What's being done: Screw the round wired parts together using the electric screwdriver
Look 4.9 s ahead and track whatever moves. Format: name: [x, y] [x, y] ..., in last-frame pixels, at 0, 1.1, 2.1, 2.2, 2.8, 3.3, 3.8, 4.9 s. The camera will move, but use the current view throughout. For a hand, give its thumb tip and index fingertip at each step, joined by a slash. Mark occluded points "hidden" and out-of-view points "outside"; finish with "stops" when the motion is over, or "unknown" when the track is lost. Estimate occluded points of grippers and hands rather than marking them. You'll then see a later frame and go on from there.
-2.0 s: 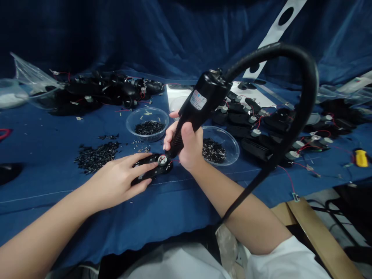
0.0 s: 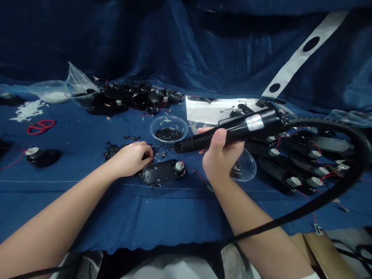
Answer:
black electric screwdriver: [234, 132] [229, 140] [201, 130] [200, 131] [200, 125] [195, 120] [190, 119] hidden
black oval wired part with round silver speaker: [163, 171] [163, 171] [172, 172] [173, 172] [172, 171] [168, 171] [168, 170] [176, 170]
left hand: [152, 157]/[151, 160] [159, 161]/[160, 161] unknown
right hand: [219, 126]/[201, 133] [225, 138]/[218, 129] [169, 157]/[176, 129] [170, 155]/[178, 131] [174, 145]/[178, 125] [165, 142]/[168, 121] [163, 139]/[166, 126] unknown

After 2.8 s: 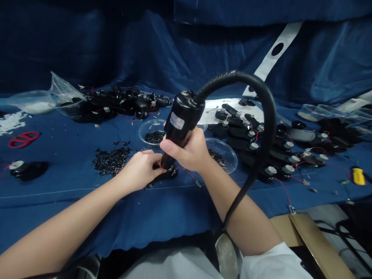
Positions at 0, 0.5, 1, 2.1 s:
black electric screwdriver: [180, 128] [173, 123] [169, 123] [311, 221]
left hand: [163, 168]/[161, 169] [164, 178]/[163, 166] [164, 179]/[163, 165] [168, 178]/[170, 164]
right hand: [156, 147]/[161, 129] [146, 145]/[151, 126] [145, 143]/[150, 130] [244, 236]/[220, 168]

